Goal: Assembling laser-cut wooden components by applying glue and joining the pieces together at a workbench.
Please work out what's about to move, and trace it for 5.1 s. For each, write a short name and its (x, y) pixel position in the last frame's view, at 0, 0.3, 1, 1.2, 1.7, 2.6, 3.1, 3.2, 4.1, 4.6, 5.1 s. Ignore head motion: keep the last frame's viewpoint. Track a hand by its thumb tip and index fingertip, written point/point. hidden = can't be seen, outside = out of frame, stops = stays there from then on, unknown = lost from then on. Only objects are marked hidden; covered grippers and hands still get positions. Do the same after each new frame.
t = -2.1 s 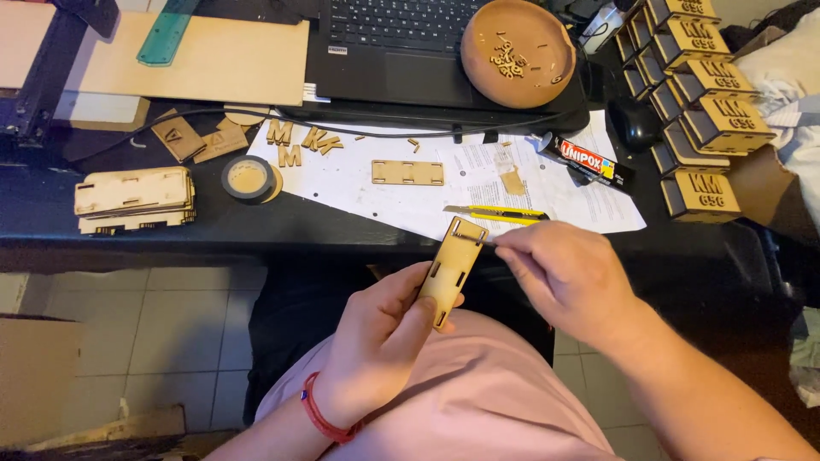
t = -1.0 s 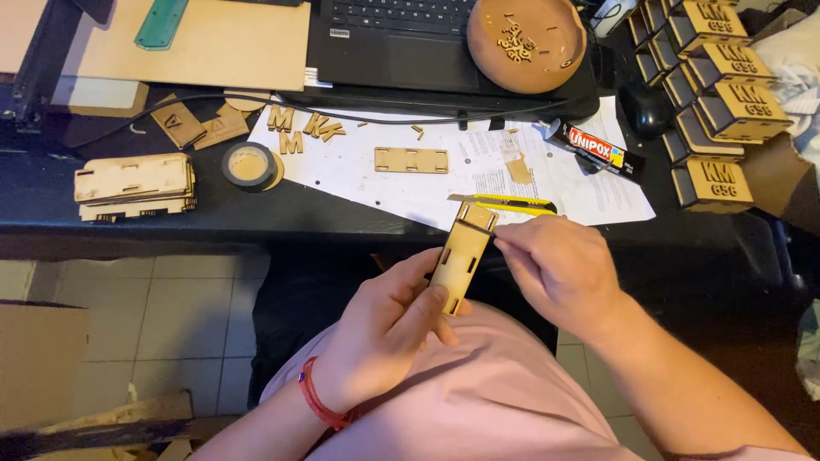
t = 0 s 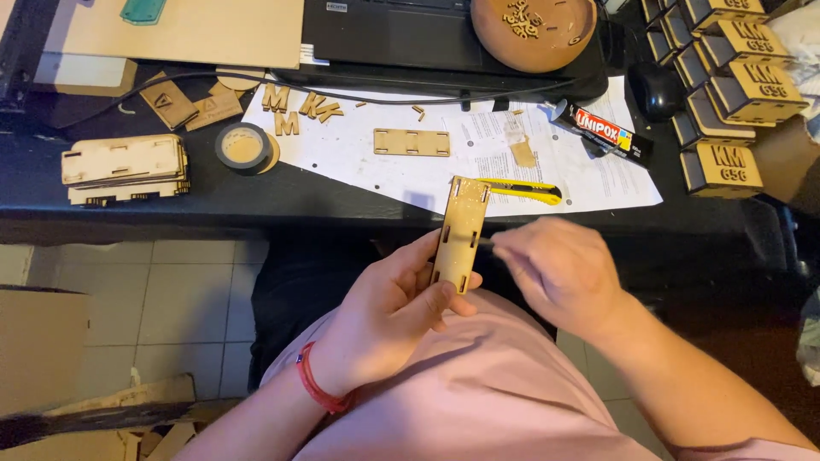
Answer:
slotted wooden panel: (460, 236) (461, 237) (469, 238) (466, 237) (463, 238) (476, 236) (476, 230) (474, 229) (472, 222) stops
thin wooden applicator stick: (477, 239) (467, 262) (491, 241) (477, 236) (464, 262) (474, 260) (478, 249) (477, 250) (500, 242) (487, 260) (485, 265)
left hand: (454, 284)/(469, 236) (462, 292)/(477, 238) (459, 292)/(478, 248) (464, 292)/(485, 260) (468, 302)/(488, 248) (466, 298)/(488, 275) (472, 296)/(487, 270) (472, 294)/(484, 267) (463, 289)/(480, 252) stops
right hand: (499, 251)/(499, 245) (497, 273)/(492, 262) (519, 252)/(515, 245) (502, 246)/(504, 241) (496, 281)/(486, 264) (500, 266)/(500, 265) (499, 259)/(507, 258) (499, 263)/(509, 259) (522, 257)/(528, 249) (515, 268)/(512, 264) (513, 272)/(512, 264)

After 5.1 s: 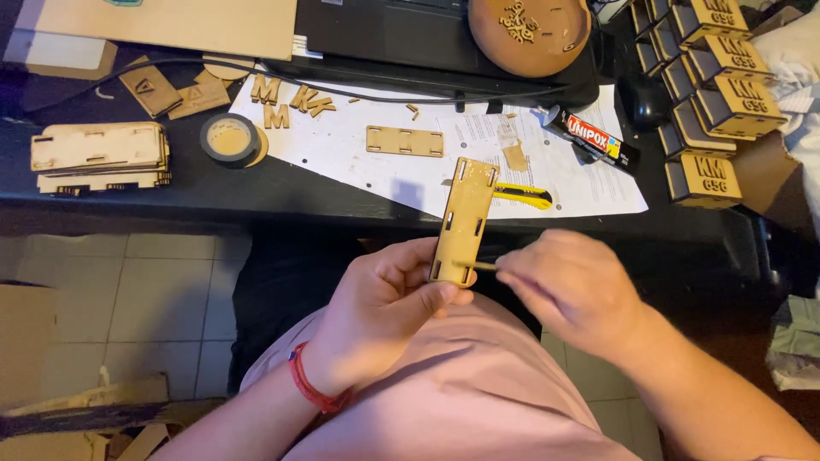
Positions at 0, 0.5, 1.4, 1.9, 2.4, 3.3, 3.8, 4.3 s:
slotted wooden panel: (464, 222) (470, 225) (468, 226) (457, 224) (428, 200) (421, 196) (419, 194) (426, 197)
thin wooden applicator stick: (477, 265) (490, 204) (463, 267) (464, 281) (474, 249) (474, 225) (473, 232) (457, 234)
left hand: (457, 285)/(469, 247) (457, 289)/(474, 263) (451, 280)/(471, 247) (433, 247)/(445, 261) (426, 235)/(431, 250) (423, 227)/(432, 236) stops
right hand: (505, 273)/(504, 265) (517, 221)/(517, 218) (494, 275)/(487, 264) (501, 288)/(491, 273) (498, 260)/(500, 257) (493, 236)/(491, 236) (493, 240)/(491, 238) (482, 250)/(475, 250)

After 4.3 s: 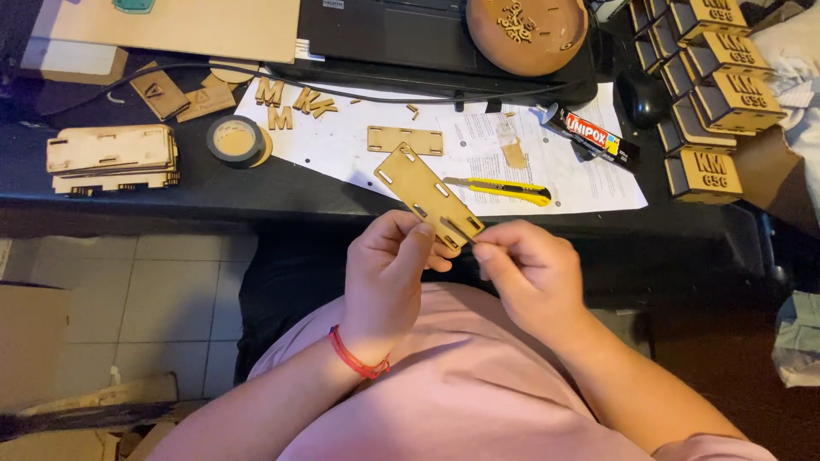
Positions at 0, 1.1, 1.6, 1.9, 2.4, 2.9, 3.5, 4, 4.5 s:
slotted wooden panel: (428, 196) (478, 180) (539, 194) (562, 193) (547, 183) (482, 192) (461, 188) (462, 183) (451, 191)
thin wooden applicator stick: (459, 232) (508, 237) (560, 225) (576, 243) (567, 238) (524, 246) (501, 239) (497, 241) (493, 222)
left hand: (426, 226)/(435, 237) (469, 220)/(484, 229) (532, 228)/(545, 237) (554, 230)/(563, 237) (537, 222)/(549, 233) (480, 228)/(488, 239) (464, 224)/(471, 238) (463, 222)/(466, 235) (454, 227)/(466, 244)
right hand: (483, 247)/(477, 247) (529, 247)/(520, 244) (576, 229)/(561, 235) (591, 239)/(576, 251) (582, 240)/(570, 250) (542, 249)/(534, 251) (521, 251)/(516, 250) (515, 259)/(509, 254) (518, 236)/(503, 233)

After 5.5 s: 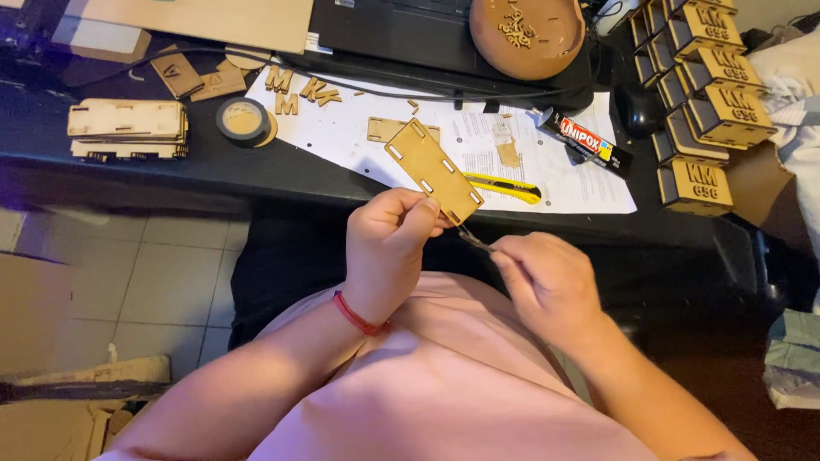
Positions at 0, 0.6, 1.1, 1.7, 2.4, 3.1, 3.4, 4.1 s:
thin wooden applicator stick: (475, 242) (459, 247) (465, 238) (449, 238) (444, 228) (495, 192) (451, 225) (486, 193)
left hand: (431, 202)/(442, 216) (425, 208)/(435, 221) (426, 202)/(434, 218) (420, 199)/(431, 210) (431, 204)/(436, 207) (423, 200)/(431, 208) (418, 202)/(424, 218) (425, 203)/(437, 210)
right hand: (498, 250)/(490, 247) (487, 250)/(476, 247) (491, 250)/(479, 246) (474, 251)/(465, 247) (466, 228)/(459, 235) (505, 207)/(499, 207) (478, 226)/(468, 234) (514, 201)/(510, 203)

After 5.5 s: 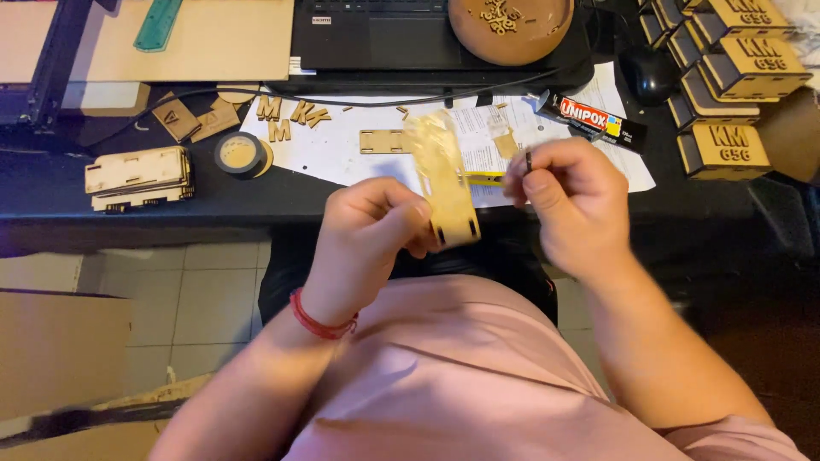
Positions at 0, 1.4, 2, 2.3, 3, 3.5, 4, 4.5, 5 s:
slotted wooden panel: (442, 179) (427, 233) (430, 258) (427, 249) (430, 239) (439, 240) (414, 226) (330, 205) (350, 167)
thin wooden applicator stick: (528, 160) (463, 188) (439, 189) (449, 221) (463, 175) (455, 237) (496, 179) (605, 89) (540, 115)
Unipox glue tube: (589, 118) (589, 118) (589, 118) (589, 118) (589, 118) (589, 118) (589, 118) (589, 118) (546, 99)
left hand: (424, 215)/(426, 225) (409, 258)/(448, 232) (398, 258)/(458, 261) (392, 238)/(449, 237) (398, 226)/(431, 232) (407, 229)/(443, 231) (381, 220)/(413, 212) (312, 204)/(318, 170) (337, 172)/(336, 141)
right hand: (528, 172)/(526, 174) (494, 189)/(493, 192) (470, 188)/(465, 186) (495, 205)/(478, 211) (498, 179)/(501, 183) (491, 241)/(491, 242) (541, 180)/(537, 193) (606, 111)/(601, 106) (550, 121)/(549, 124)

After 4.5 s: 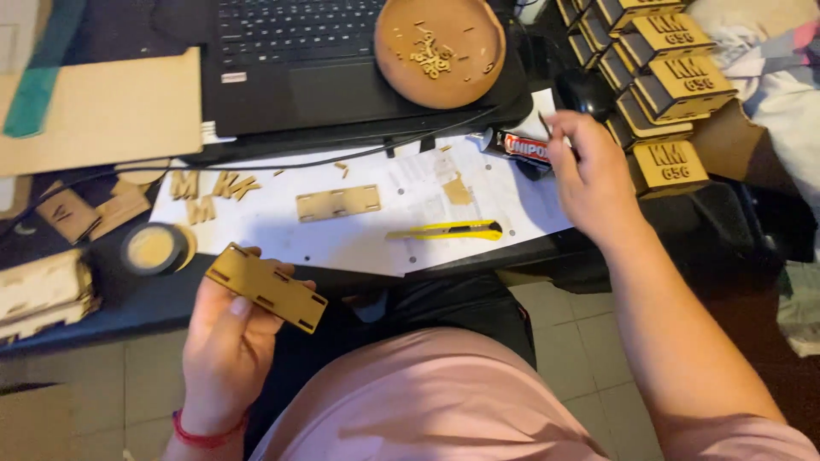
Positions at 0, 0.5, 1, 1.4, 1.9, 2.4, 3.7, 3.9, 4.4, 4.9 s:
slotted wooden panel: (268, 288) (286, 241) (287, 238) (288, 234) (291, 236) (292, 238) (355, 245) (361, 278) (400, 337) (430, 382)
thin wooden applicator stick: (546, 124) (485, 151) (513, 99) (490, 129) (454, 150) (447, 158) (427, 230) (418, 261) (450, 290) (470, 303)
Unipox glue tube: (528, 147) (487, 142) (444, 90) stops
left hand: (245, 294)/(249, 249) (270, 253)/(265, 213) (269, 245)/(278, 213) (270, 242)/(279, 209) (274, 248)/(276, 210) (272, 250)/(269, 210) (323, 241)/(357, 186) (324, 267)/(380, 204) (367, 333)/(423, 250) (398, 382)/(464, 290)
right hand: (550, 147)/(544, 142) (496, 157)/(494, 160) (516, 114)/(517, 126) (502, 130)/(502, 128) (478, 142)/(463, 138) (473, 153)/(460, 145) (457, 214)/(455, 217) (450, 252)/(451, 248) (488, 282)/(486, 283) (512, 297)/(511, 295)

